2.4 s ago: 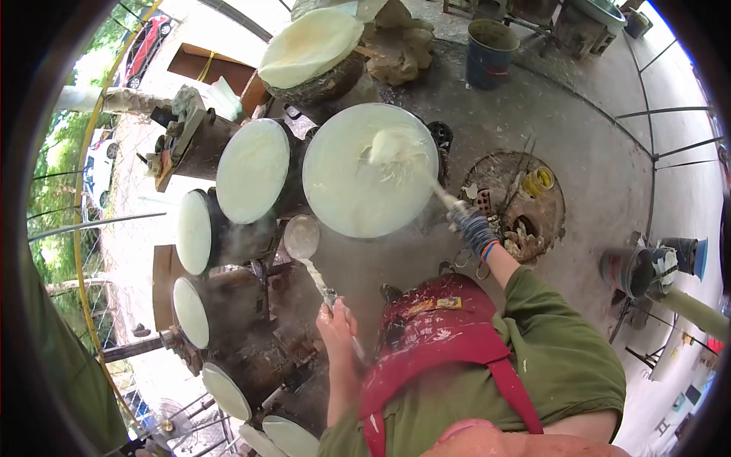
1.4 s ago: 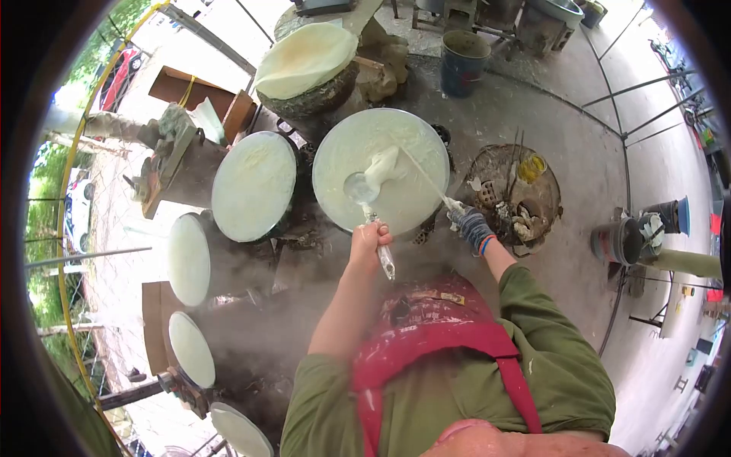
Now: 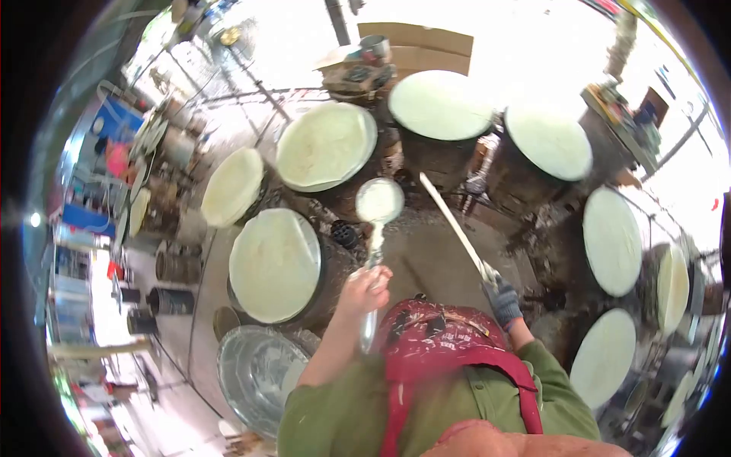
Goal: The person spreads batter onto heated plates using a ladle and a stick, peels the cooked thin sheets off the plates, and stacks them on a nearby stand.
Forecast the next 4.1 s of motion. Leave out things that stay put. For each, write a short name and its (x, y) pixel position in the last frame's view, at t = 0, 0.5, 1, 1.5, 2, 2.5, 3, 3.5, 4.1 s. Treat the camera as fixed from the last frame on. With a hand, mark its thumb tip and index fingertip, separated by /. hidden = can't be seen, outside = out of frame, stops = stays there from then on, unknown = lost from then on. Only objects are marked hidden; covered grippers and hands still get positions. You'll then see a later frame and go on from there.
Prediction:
metal ladle: (375, 249) (278, 326) (289, 371) (266, 424) (272, 439) (259, 424) (241, 382) (232, 368) (276, 421)
long flat spreading stick: (457, 228) (276, 195) (244, 143) (228, 332) (237, 350) (212, 322) (221, 216) (241, 142) (267, 333)
thin round cooked sheet: (326, 145) (326, 145) (284, 134) (247, 252) (266, 266) (254, 246) hidden hidden hidden
thin round cooked sheet: (274, 265) (274, 265) (274, 265) (274, 265) (271, 271) (267, 277) (186, 192) (235, 191) (233, 189)
left hand: (377, 270)/(389, 277) (286, 336)/(296, 328) (300, 380)/(303, 369) (275, 432)/(278, 424) (279, 444)/(281, 437) (266, 429)/(268, 423) (247, 389)/(252, 382) (236, 376)/(237, 369) (279, 419)/(281, 417)
right hand: (483, 287)/(489, 275) (323, 177)/(316, 172) (257, 123)/(254, 124) (246, 296)/(244, 295) (256, 331)/(239, 313) (230, 288)/(229, 285) (150, 173)/(149, 170) (250, 165)/(257, 159) (274, 317)/(277, 318)

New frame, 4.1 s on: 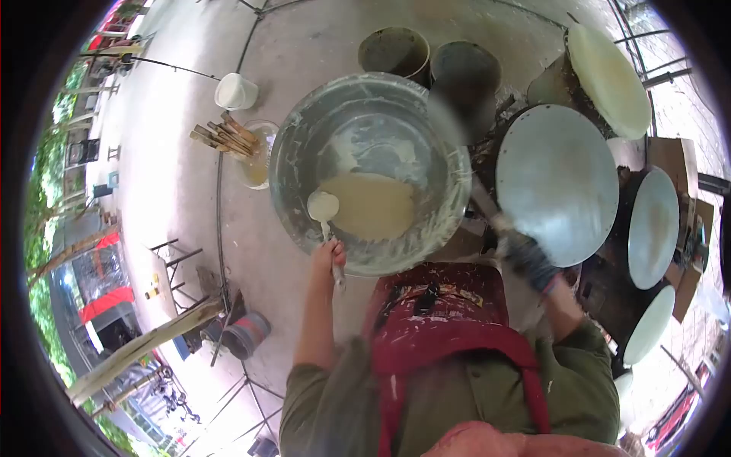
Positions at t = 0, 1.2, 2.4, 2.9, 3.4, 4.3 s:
metal ladle: (328, 234) (370, 248) (282, 320) (622, 316) (693, 279) (671, 208)
long flat spreading stick: (482, 200) (386, 281) (461, 354) (613, 321) (679, 285) (675, 248)
left hand: (335, 239)/(340, 241) (371, 251)/(370, 259) (283, 315)/(304, 321) (621, 314)/(614, 323) (695, 280)/(688, 285) (664, 235)/(658, 234)
right hand: (521, 229)/(514, 224) (389, 301)/(383, 304) (456, 403)/(474, 396) (574, 371)/(582, 364) (653, 318)/(653, 315) (665, 276)/(664, 274)

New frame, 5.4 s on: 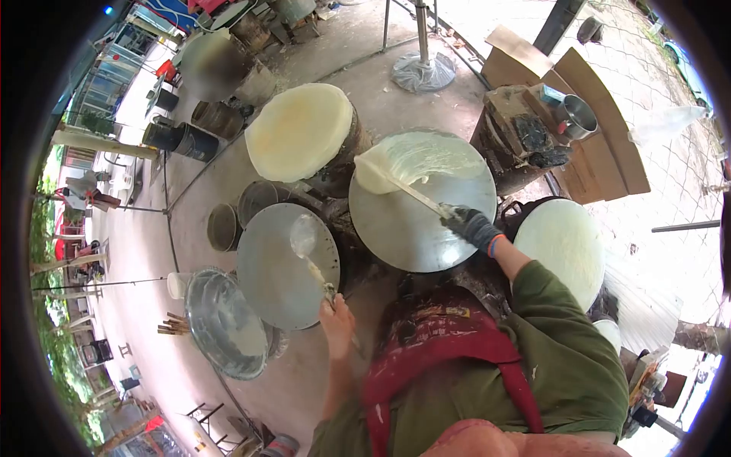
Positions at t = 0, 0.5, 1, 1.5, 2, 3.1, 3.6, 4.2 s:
metal ladle: (321, 280) (326, 267) (352, 240) (359, 280) (276, 315) (338, 327) (341, 328) (368, 274)
long flat spreading stick: (411, 192) (418, 165) (406, 193) (414, 227) (422, 235) (464, 207) (493, 222) (470, 208)
left hand: (340, 296)/(342, 305) (337, 285)/(335, 287) (357, 261)/(350, 265) (356, 306)/(354, 305) (288, 336)/(291, 336) (354, 344)/(357, 346) (360, 346)/(364, 348) (378, 292)/(380, 298)
right hand: (447, 219)/(448, 211) (460, 190)/(455, 187) (459, 205)/(454, 200) (430, 292)/(418, 280) (410, 280)/(407, 281) (487, 251)/(494, 249) (488, 258)/(488, 253) (491, 251)/(489, 251)

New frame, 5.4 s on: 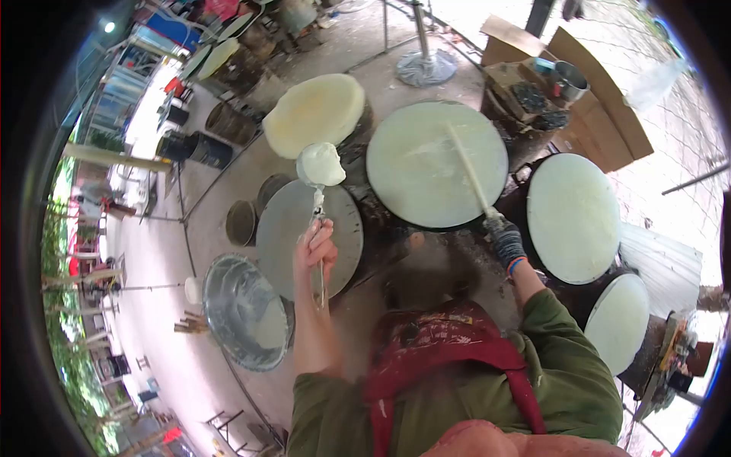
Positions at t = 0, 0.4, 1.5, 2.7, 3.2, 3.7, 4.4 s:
metal ladle: (319, 211) (288, 231) (249, 318) (256, 301) (286, 321) (232, 340) (250, 368)
long flat spreading stick: (472, 174) (325, 219) (291, 241) (307, 254) (308, 266) (272, 281) (329, 242)
left hand: (313, 220)/(327, 224) (296, 239)/(293, 243) (261, 330)/(261, 332) (267, 314)/(267, 317) (293, 342)/(293, 344) (246, 357)/(249, 356) (261, 373)/(264, 373)
right hand: (480, 224)/(477, 227) (355, 251)/(358, 245) (316, 250)/(317, 252) (334, 233)/(334, 231) (343, 253)/(342, 250) (300, 311)/(302, 306) (360, 282)/(362, 276)

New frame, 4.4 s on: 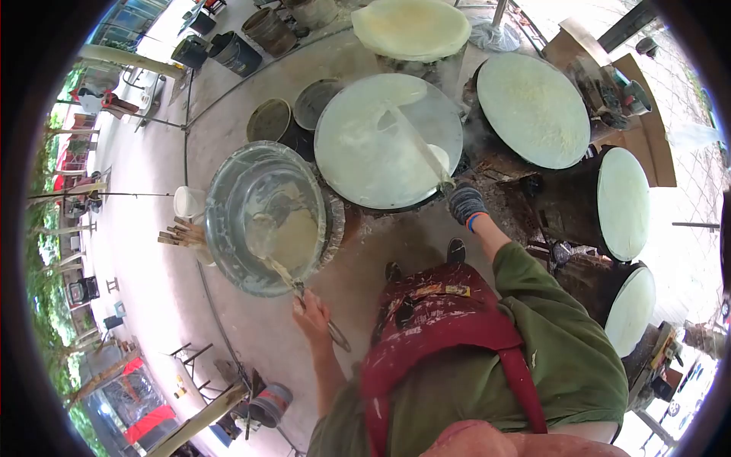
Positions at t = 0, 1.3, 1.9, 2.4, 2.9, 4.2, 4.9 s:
metal ladle: (291, 282) (323, 278) (357, 262) (378, 159) (336, 178) (655, 314) (663, 297)
long flat spreading stick: (419, 145) (458, 115) (452, 129) (437, 183) (400, 162) (629, 336) (651, 349)
thin round cooked sheet: (629, 311) (629, 311) (629, 311) (629, 311) (629, 311) (629, 311) (637, 328)
left hand: (308, 291)/(312, 291) (343, 287)/(348, 289) (372, 265)/(376, 268) (386, 164)/(389, 168) (314, 198)/(315, 194) (652, 313)/(653, 326) (662, 292)/(662, 306)
right hand: (446, 196)/(447, 191) (472, 162)/(472, 159) (472, 155)/(471, 162) (454, 205)/(451, 209) (425, 212)/(421, 209) (609, 356)/(607, 355) (632, 357)/(637, 369)

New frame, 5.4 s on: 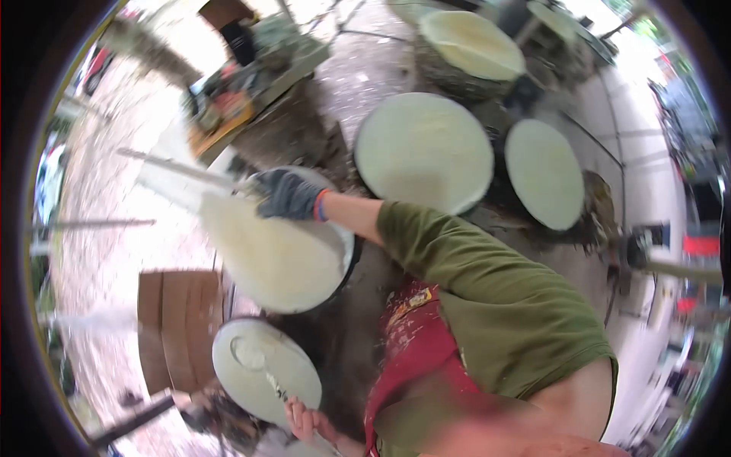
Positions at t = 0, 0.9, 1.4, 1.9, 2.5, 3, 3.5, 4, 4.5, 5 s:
metal ladle: (278, 388) (411, 318) (465, 361) (533, 444) (527, 441) (550, 426) outside outside (501, 436) (309, 235)
long flat spreading stick: (183, 170) outside (442, 158) (440, 353) (538, 437) (558, 436) (584, 455) outside (458, 315) (346, 177)
thin round cooked sheet: (274, 248) (482, 11) (475, 42) (471, 45) stops
left hand: (287, 411)/(286, 402) (419, 346)/(436, 330) (490, 385)/(490, 371) (544, 440)/(543, 437) (536, 435)/(535, 434) (553, 422)/(554, 420) outside outside (506, 442)/(513, 434) (309, 234)/(328, 235)
right hand: (262, 210)/(258, 191) outside (476, 50)/(471, 41) (489, 318)/(472, 318) (534, 439)/(537, 437) (563, 430)/(565, 428) (594, 429)/(587, 433) (553, 437)/(540, 444) (517, 301)/(509, 297) (416, 208)/(410, 197)

